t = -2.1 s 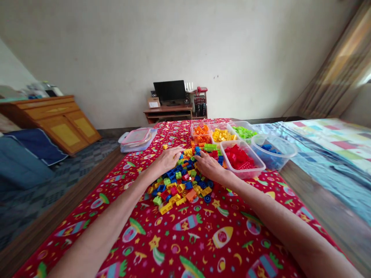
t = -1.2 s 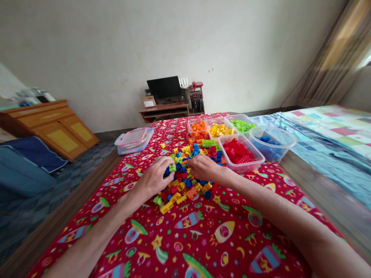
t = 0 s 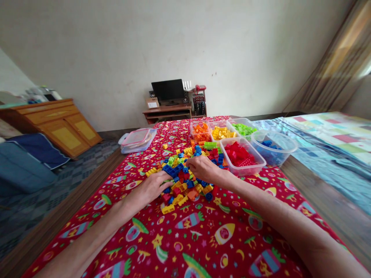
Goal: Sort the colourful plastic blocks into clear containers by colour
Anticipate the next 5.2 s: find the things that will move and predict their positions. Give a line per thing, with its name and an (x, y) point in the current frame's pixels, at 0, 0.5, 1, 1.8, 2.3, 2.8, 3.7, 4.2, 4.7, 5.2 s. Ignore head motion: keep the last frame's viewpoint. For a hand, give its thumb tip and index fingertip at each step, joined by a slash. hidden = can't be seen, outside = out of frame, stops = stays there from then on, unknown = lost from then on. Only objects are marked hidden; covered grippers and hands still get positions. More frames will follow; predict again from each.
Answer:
handful of green blocks: hidden (169, 184) (177, 161) (192, 158) (206, 146) (245, 129) hidden hidden hidden hidden
handful of blue blocks: hidden hidden hidden hidden hidden hidden (171, 179) (171, 179) (171, 179) (169, 166)
left hand: (174, 181)/(177, 182) (173, 189)/(175, 182) (185, 163)/(184, 160) (191, 166)/(195, 150) (189, 160)/(194, 153) (174, 152)/(176, 150) (183, 159)/(184, 154) (180, 159)/(184, 154) (173, 172)/(177, 163) (173, 168)/(181, 162)
right hand: (193, 166)/(191, 171) (193, 167)/(191, 172) (189, 156)/(185, 157) (188, 162)/(187, 161) (207, 149)/(205, 151) (236, 114)/(237, 110) (197, 163)/(195, 162) (195, 165)/(191, 156) (198, 155)/(196, 157) (199, 162)/(195, 164)

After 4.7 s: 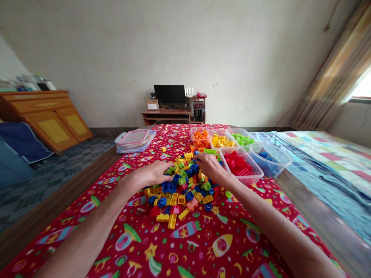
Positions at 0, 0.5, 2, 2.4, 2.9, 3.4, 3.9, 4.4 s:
handful of blue blocks: (169, 186) (168, 171) (184, 171) (185, 170) (231, 133) (264, 152) (267, 153) (271, 154)
pile of mixed colourful blocks: (182, 189) (182, 189) (182, 189) (182, 189) (182, 189) (188, 186) (187, 177) (189, 186)
left hand: (171, 178)/(176, 168) (172, 173)/(180, 167) (185, 155)/(187, 159) (181, 151)/(194, 154) (185, 156)/(189, 150) (201, 176)/(208, 170) (213, 204)/(222, 196) (188, 173)/(190, 169)
right hand: (198, 161)/(195, 164) (198, 169)/(193, 171) (184, 154)/(180, 163) (180, 159)/(181, 165) (228, 134)/(227, 134) (263, 144)/(264, 139) (244, 135)/(240, 134) (214, 159)/(211, 163)

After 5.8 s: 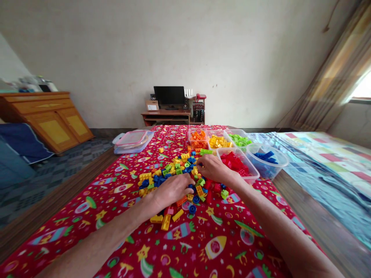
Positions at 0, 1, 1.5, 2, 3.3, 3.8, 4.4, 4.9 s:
small handful of blue blocks: hidden (189, 170) (195, 165) (201, 160) (267, 156) hidden hidden hidden
pile of mixed colourful blocks: (181, 184) (181, 184) (181, 184) (181, 184) (183, 181) (179, 179) (174, 178) (174, 179)
left hand: (192, 190)/(193, 186) (195, 175)/(188, 184) (196, 174)/(192, 181) (192, 164)/(192, 164) (194, 194)/(198, 185) (163, 163)/(167, 163) (153, 166)/(159, 165) (159, 172)/(162, 167)
right hand: (199, 166)/(199, 168) (193, 180)/(184, 174) (188, 180)/(183, 177) (199, 163)/(197, 162) (215, 151)/(215, 154) (172, 194)/(170, 187) (182, 182)/(178, 179) (192, 169)/(185, 163)

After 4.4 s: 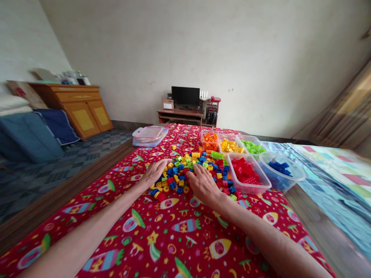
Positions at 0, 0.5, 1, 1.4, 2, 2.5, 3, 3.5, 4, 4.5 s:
left hand: (167, 161)/(172, 161) (172, 167)/(174, 163) (166, 161)/(171, 159) (166, 161)/(172, 159) (171, 166)/(174, 163) (174, 172)/(174, 169) (166, 162)/(166, 164) (164, 166)/(166, 165) (171, 171)/(171, 171) (174, 174)/(168, 173)
right hand: (192, 180)/(188, 177) (203, 169)/(197, 162) (165, 218)/(161, 209) (163, 227)/(158, 221) (187, 185)/(186, 176) (174, 203)/(171, 200) (181, 195)/(177, 192) (187, 192)/(181, 188) (188, 189)/(184, 192) (179, 195)/(177, 192)

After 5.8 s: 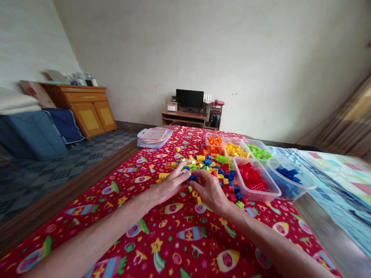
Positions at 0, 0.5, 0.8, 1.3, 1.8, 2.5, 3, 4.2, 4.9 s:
handful of blue blocks: (191, 177) (190, 177) (191, 180) (207, 165) (287, 154) (290, 173) hidden hidden hidden
handful of yellow blocks: hidden hidden hidden hidden hidden hidden hidden (172, 184) (178, 176)
left hand: (192, 173)/(194, 163) (189, 169)/(192, 164) (188, 167)/(196, 166) (189, 169)/(195, 164) (202, 193)/(208, 196) (178, 181)/(180, 170) (182, 181)/(189, 177) (172, 188)/(174, 185) (181, 180)/(183, 175)
right hand: (191, 183)/(188, 176) (195, 177)/(193, 179) (194, 184)/(190, 177) (206, 168)/(203, 163) (284, 154)/(284, 156) (225, 164)/(224, 168) (213, 181)/(210, 181) (215, 179)/(216, 181) (214, 172)/(211, 170)

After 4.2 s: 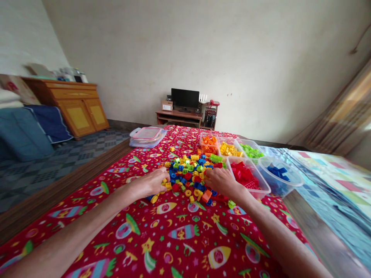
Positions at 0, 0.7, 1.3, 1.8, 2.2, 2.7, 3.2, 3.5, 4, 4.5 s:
handful of yellow blocks: (166, 184) (171, 176) (168, 175) (165, 183) (167, 180) (171, 174) (179, 177) (196, 176) (215, 161) (230, 149)
left hand: (166, 188)/(167, 185) (175, 179)/(177, 175) (167, 179)/(173, 179) (165, 188)/(168, 182) (166, 189)/(168, 186) (184, 174)/(180, 176) (189, 182)/(187, 179) (187, 182)/(187, 177) (172, 167)/(176, 161) (159, 162)/(164, 161)
right hand: (208, 178)/(209, 180) (207, 171)/(204, 169) (204, 176)/(202, 173) (205, 178)/(203, 176) (202, 173)/(201, 169) (197, 165)/(196, 172) (185, 180)/(188, 185) (192, 176)/(195, 180) (214, 163)/(214, 169) (229, 140)/(232, 139)

